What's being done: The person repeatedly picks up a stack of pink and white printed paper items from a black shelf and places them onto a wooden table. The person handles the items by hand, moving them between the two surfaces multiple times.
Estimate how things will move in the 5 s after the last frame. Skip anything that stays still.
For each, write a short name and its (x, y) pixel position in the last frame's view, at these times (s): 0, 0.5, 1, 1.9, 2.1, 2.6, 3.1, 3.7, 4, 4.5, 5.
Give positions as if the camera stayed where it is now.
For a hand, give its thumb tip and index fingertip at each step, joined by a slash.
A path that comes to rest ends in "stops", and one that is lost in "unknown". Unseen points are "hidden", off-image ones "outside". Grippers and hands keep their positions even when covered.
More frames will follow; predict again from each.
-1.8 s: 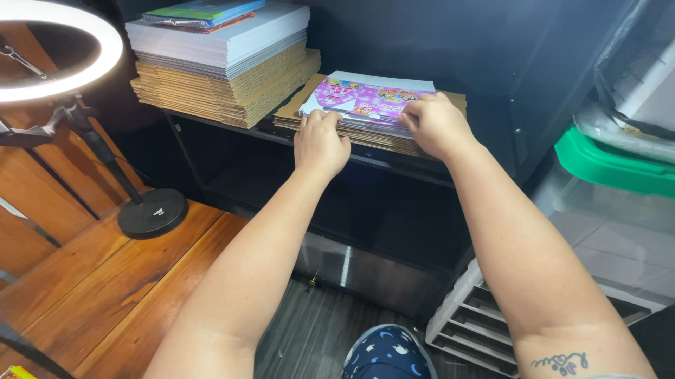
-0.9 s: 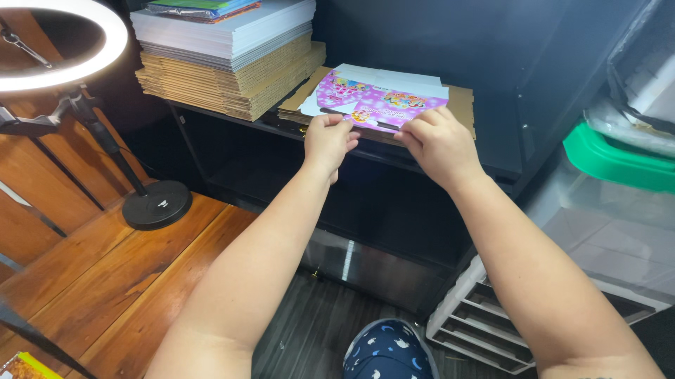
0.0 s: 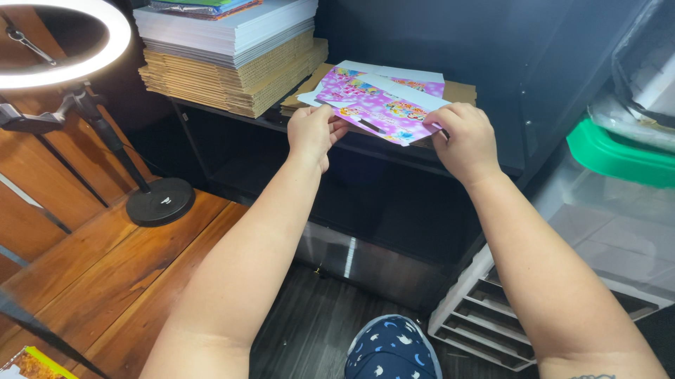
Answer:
pink princess-print flat gift box: (378, 107) (371, 111) (353, 107) (333, 123) (332, 119) (333, 130) (295, 147) (121, 257) (32, 342) outside outside
left hand: (332, 113)/(328, 108) (329, 145)/(332, 142) (340, 129)/(351, 135) (294, 140)/(292, 131) (285, 137)/(281, 129) (276, 141)/(275, 132) (218, 154)/(225, 144) outside outside outside outside
right hand: (436, 127)/(428, 123) (409, 131)/(401, 130) (347, 144)/(345, 131) (410, 107)/(419, 102) (411, 110)/(417, 104) (406, 121)/(409, 122) (369, 144)/(373, 141) (212, 230)/(218, 227) (132, 290)/(142, 282) outside/(59, 377) outside

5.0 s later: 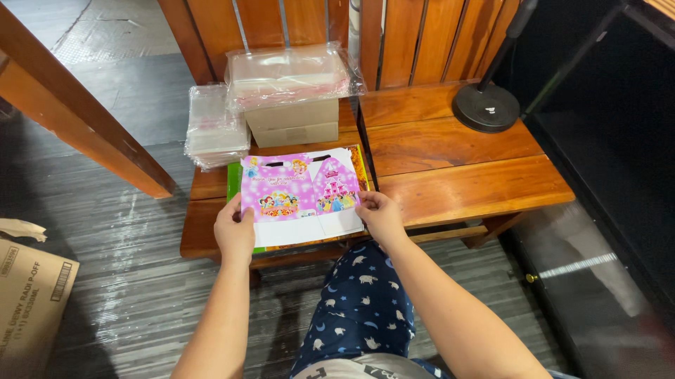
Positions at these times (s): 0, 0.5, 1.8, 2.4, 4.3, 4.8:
pink princess-print flat gift box: (301, 197) (303, 197) (303, 198) (302, 197) (362, 189) hidden
right hand: (355, 208)/(359, 195) (358, 210)/(362, 197) (357, 215)/(355, 201) (356, 215)/(353, 202) outside outside

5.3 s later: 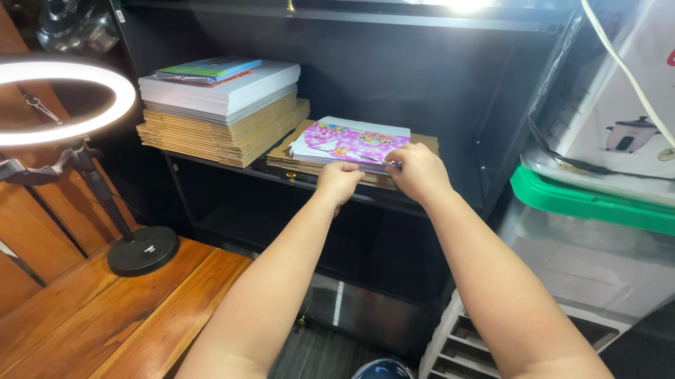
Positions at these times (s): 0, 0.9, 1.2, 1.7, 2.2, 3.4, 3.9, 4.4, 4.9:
pink princess-print flat gift box: (353, 141) (354, 138) (354, 139) (354, 138) (351, 137) (344, 152) (334, 157) (306, 160) (299, 166)
left hand: (363, 175)/(358, 167) (359, 177)/(346, 166) (364, 178)/(354, 163) (368, 200)/(359, 163) (375, 203)/(367, 160) (359, 178)/(358, 182) (303, 176)/(309, 180) (307, 178)/(291, 174) (256, 184)/(252, 180)
right hand: (390, 170)/(389, 163) (390, 150)/(388, 148) (398, 151)/(392, 145) (401, 145)/(395, 140) (395, 146)/(390, 141) (394, 180)/(387, 161) (388, 170)/(381, 166) (367, 176)/(351, 171) (382, 154)/(382, 146)

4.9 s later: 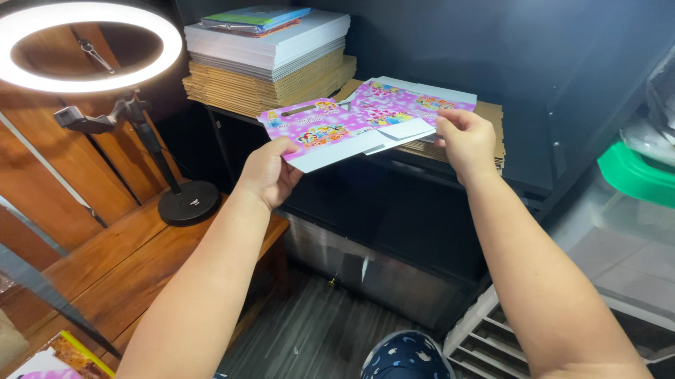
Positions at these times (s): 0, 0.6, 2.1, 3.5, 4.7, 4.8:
pink princess-print flat gift box: (348, 130) (311, 160) outside outside outside outside
left hand: (300, 146)/(296, 141) (252, 164)/(253, 165) outside outside outside outside
right hand: (439, 120)/(439, 111) (381, 159)/(383, 148) (110, 360)/(108, 340) outside/(103, 369) outside outside

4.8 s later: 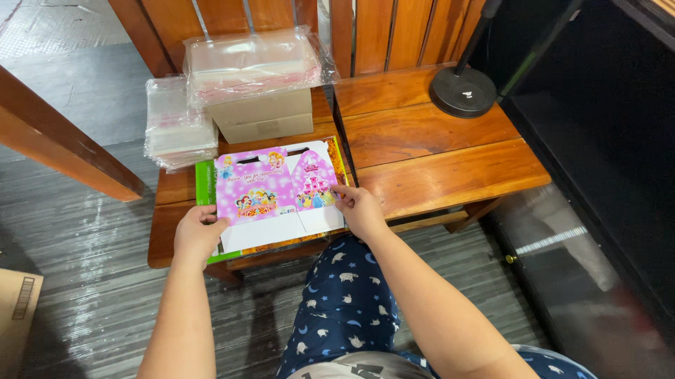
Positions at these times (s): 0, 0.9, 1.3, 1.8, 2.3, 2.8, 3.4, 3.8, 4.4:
pink princess-print flat gift box: (278, 195) (348, 173) stops
left hand: (227, 220)/(211, 211) (394, 172)/(389, 155) outside outside outside outside outside outside outside
right hand: (337, 204)/(334, 189) (568, 210)/(570, 199) outside outside outside outside outside outside outside

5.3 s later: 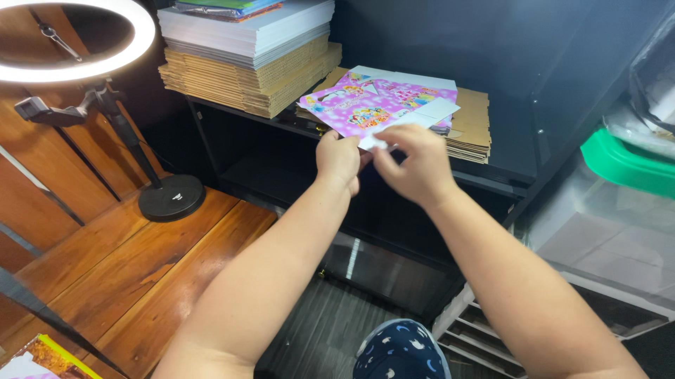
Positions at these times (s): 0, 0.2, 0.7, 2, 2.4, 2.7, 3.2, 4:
pink princess-print flat gift box: (374, 112) (373, 117) (385, 129) (193, 227) (58, 336) outside outside outside
left hand: (360, 133)/(349, 123) (349, 139)/(330, 126) (337, 143)/(332, 128) (112, 287)/(97, 251) outside outside outside outside
right hand: (376, 147)/(376, 138) (432, 116)/(437, 107) (454, 129)/(458, 126) (276, 218)/(275, 199) (162, 299)/(159, 278) (95, 364)/(91, 342) outside/(86, 376) outside/(93, 373)

